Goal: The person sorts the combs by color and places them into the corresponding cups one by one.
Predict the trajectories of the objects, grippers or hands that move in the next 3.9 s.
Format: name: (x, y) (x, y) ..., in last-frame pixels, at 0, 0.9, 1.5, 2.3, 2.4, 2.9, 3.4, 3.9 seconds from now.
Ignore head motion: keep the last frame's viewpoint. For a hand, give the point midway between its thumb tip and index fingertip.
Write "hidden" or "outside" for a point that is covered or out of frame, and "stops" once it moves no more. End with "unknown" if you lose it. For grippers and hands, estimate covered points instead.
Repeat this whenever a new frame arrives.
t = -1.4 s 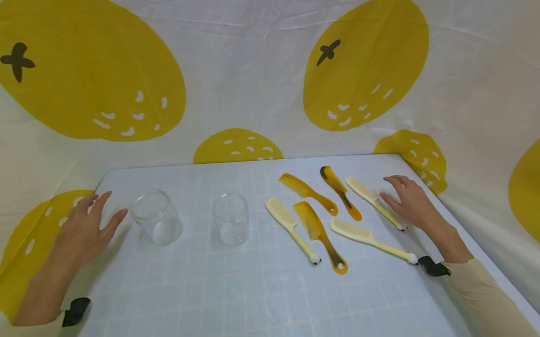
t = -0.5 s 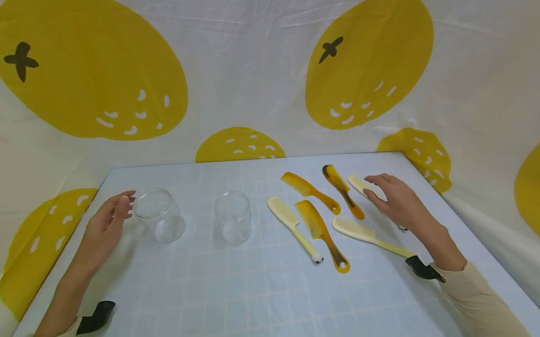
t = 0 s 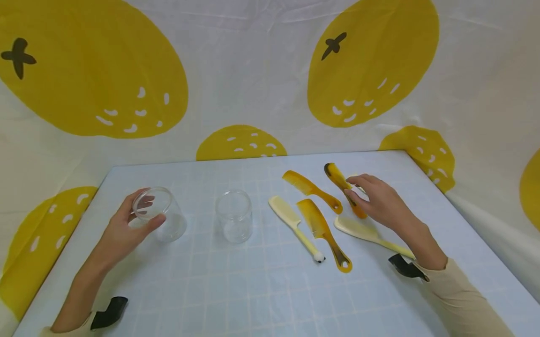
cream comb with panda-tipped handle: (295, 227) (295, 227) (295, 227) (295, 228) (295, 228) (298, 227) (302, 218) (301, 201)
right hand: (348, 190) (317, 192) (299, 201) (285, 222) (285, 222) (287, 219) (294, 213) (296, 199)

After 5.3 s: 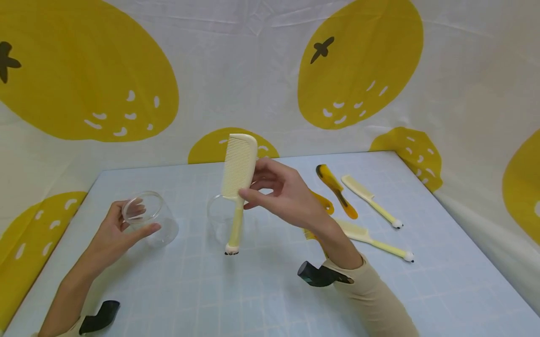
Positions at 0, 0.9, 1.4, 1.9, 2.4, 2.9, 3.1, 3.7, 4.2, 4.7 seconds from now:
cream comb with panda-tipped handle: (240, 192) (196, 174) (178, 167) (172, 164) (163, 172) (152, 188) (150, 193) (151, 203) (153, 202) (138, 207)
right hand: (239, 186) (195, 167) (178, 159) (173, 156) (163, 165) (150, 180) (148, 185) (148, 194) (155, 192) (153, 189)

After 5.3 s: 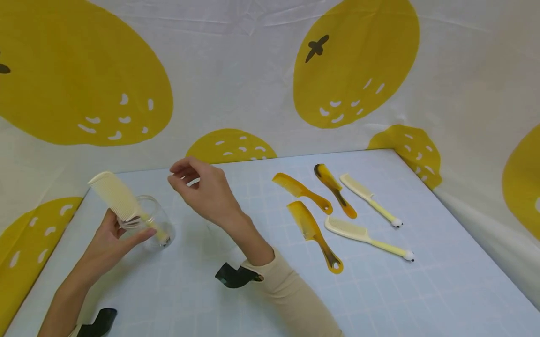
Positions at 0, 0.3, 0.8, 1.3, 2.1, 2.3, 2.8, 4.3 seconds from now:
right hand: (166, 178) (179, 174) (199, 171) (220, 174) (248, 190) (257, 194) (280, 204) (342, 229)

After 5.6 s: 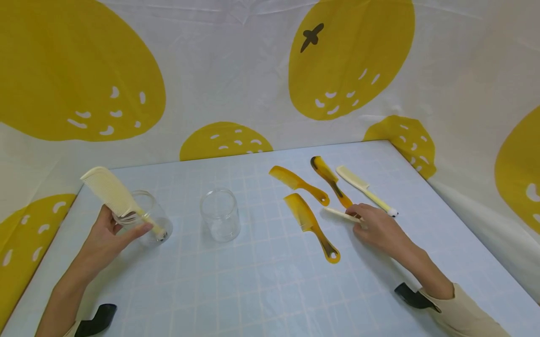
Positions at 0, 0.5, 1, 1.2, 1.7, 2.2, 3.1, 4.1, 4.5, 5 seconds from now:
cream comb with panda-tipped handle: (361, 223) (354, 215) (346, 205) (340, 200) (322, 191) (305, 188) (256, 189) (194, 185) (173, 175) (152, 166)
right hand: (353, 221) (347, 212) (341, 200) (336, 195) (318, 186) (303, 183) (252, 185) (191, 180) (173, 170) (155, 161)

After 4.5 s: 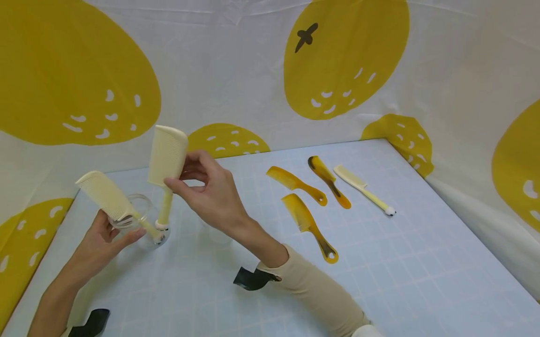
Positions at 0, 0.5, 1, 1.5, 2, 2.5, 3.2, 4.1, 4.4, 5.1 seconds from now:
cream comb with panda-tipped handle: (168, 179) (148, 170) (139, 179) (134, 195) (135, 203) (135, 208) stops
right hand: (168, 173) (149, 165) (139, 173) (131, 190) (130, 199) (137, 196) (139, 185) (191, 170) (210, 170) (245, 179)

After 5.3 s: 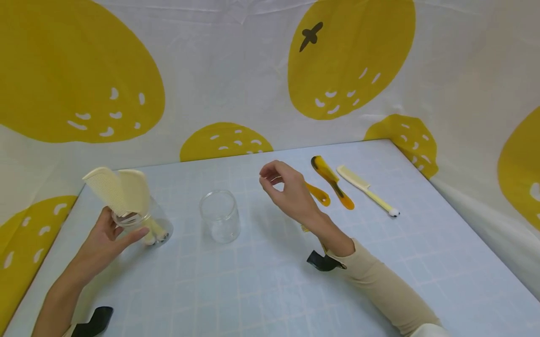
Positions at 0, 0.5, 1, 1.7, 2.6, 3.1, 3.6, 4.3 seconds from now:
cream comb with panda-tipped handle: (367, 191) (367, 191) (367, 191) (367, 191) (366, 188) (367, 186) (364, 177) (359, 164)
right hand: (259, 179) (285, 180) (310, 178) (341, 173) (361, 184) (362, 182) (361, 170) (360, 160)

